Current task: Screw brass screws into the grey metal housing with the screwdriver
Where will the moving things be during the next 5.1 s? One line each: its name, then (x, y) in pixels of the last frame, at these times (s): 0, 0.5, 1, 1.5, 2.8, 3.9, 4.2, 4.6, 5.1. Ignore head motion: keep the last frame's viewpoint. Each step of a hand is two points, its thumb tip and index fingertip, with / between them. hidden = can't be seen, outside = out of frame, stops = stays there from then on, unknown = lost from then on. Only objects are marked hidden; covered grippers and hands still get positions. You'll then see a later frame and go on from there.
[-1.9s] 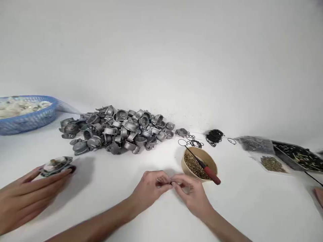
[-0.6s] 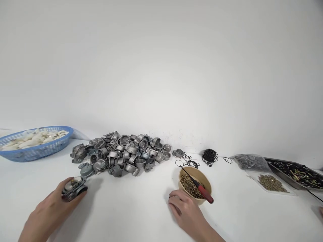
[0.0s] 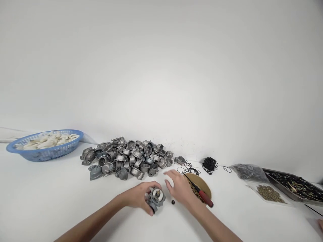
grey metal housing with white insert: (155, 198) (157, 196) (157, 195) (156, 194) (157, 196) (160, 195) (160, 195) (161, 193) (162, 190)
grey metal housing cover: hidden (157, 157) (162, 172) (160, 190) (161, 192) (162, 190) (162, 191) (163, 189) (163, 186)
brass screw: hidden hidden hidden hidden hidden hidden (186, 184) (168, 187) (164, 187)
brass screw: hidden hidden hidden hidden hidden hidden (186, 184) (168, 187) (163, 189)
left hand: (151, 219)/(161, 191) (157, 216)/(164, 186) (157, 205)/(158, 173) (159, 206)/(160, 174) (159, 205)/(165, 187) (161, 203)/(166, 187) (161, 205)/(166, 187) (164, 196)/(164, 188) (164, 191)/(164, 192)
right hand: (168, 179)/(163, 174) (154, 159)/(155, 154) (163, 168)/(163, 173) (163, 183)/(167, 193) (190, 197)/(192, 205) (192, 192)/(193, 193) (184, 182)/(187, 183) (168, 188)/(170, 188) (164, 189)/(164, 187)

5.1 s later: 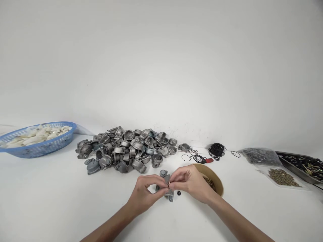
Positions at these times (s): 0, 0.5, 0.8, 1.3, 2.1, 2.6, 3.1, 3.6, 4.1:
brass screw: (169, 185) (168, 184) (175, 168) (175, 179) (173, 178) (175, 181) (174, 184) hidden hidden
brass screw: (169, 187) (169, 189) (166, 181) (163, 193) (164, 193) hidden hidden hidden hidden
left hand: (169, 189)/(170, 189) (168, 190)/(169, 193) (162, 183)/(169, 181) (163, 193)/(164, 193) (163, 193)/(163, 195) (170, 198)/(166, 179) (168, 195)/(166, 179) stops
right hand: (169, 188)/(170, 184) (167, 189)/(169, 185) (176, 170)/(174, 170) (178, 178)/(179, 182) (177, 178)/(179, 182) (176, 180)/(180, 183) (176, 184)/(180, 186) (187, 165)/(187, 168) (209, 160)/(205, 160)

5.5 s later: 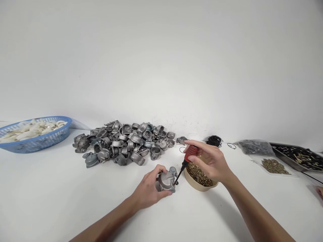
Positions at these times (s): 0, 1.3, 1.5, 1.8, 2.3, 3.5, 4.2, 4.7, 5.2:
red-handled screwdriver: (187, 160) (184, 163) (181, 165) (182, 165) (179, 165) (182, 167) (182, 165) (183, 166) (184, 164)
left hand: (170, 192)/(166, 176) (171, 192)/(166, 176) (170, 192)/(166, 176) (170, 191)/(166, 176) (170, 191)/(174, 176) stops
right hand: (191, 156)/(185, 143) (190, 162)/(181, 145) (182, 169)/(178, 153) (180, 170)/(178, 153) (180, 170)/(177, 153) (183, 168)/(178, 153) (182, 168)/(178, 151) (179, 171)/(175, 158) (183, 168)/(179, 153)

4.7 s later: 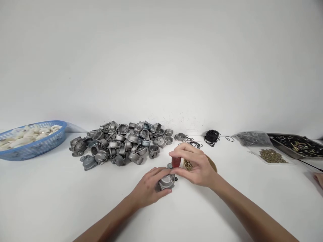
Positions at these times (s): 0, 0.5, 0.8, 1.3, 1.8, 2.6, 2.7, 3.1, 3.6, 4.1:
right hand: (175, 168)/(170, 155) (179, 165)/(174, 150) (178, 169)/(171, 156) (175, 168)/(172, 152) (176, 170)/(171, 153) (176, 167)/(169, 155) (180, 162)/(175, 148) (180, 166)/(180, 146) (177, 162)/(175, 144) (178, 165)/(175, 150)

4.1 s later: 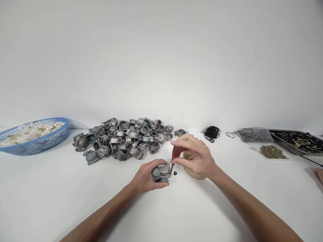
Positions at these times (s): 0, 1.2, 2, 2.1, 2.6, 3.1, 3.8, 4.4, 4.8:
red-handled screwdriver: (175, 155) (174, 158) (177, 157) (175, 155) (176, 155) (176, 156) (174, 156) (178, 155) (183, 151)
right hand: (176, 159)/(172, 144) (175, 162)/(170, 147) (177, 162)/(170, 149) (178, 160)/(170, 146) (177, 159)/(172, 143) (178, 158)/(171, 145) (178, 158)/(170, 146) (180, 157)/(172, 149) (182, 151)/(182, 141)

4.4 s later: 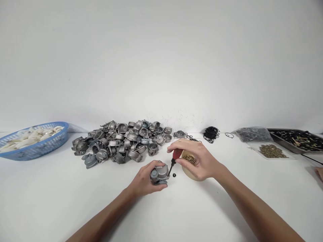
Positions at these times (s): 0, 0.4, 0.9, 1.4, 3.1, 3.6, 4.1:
grey metal housing with white insert: (159, 176) (159, 175) (158, 172) (168, 175) (242, 154) (250, 158) (250, 158)
grey metal housing cover: (161, 171) (162, 171) (161, 168) (169, 171) (244, 150) (251, 154) (251, 154)
red-handled screwdriver: (176, 157) (181, 152) (200, 156) (197, 159) stops
left hand: (165, 186)/(163, 166) (165, 186)/(163, 165) (161, 184)/(155, 152) (161, 181)/(164, 158) unknown
right hand: (177, 158)/(168, 151) (179, 153)/(178, 142) (200, 157)/(200, 158) (189, 172)/(184, 160) (235, 148)/(241, 141) (221, 148)/(220, 144) (218, 150)/(216, 146)

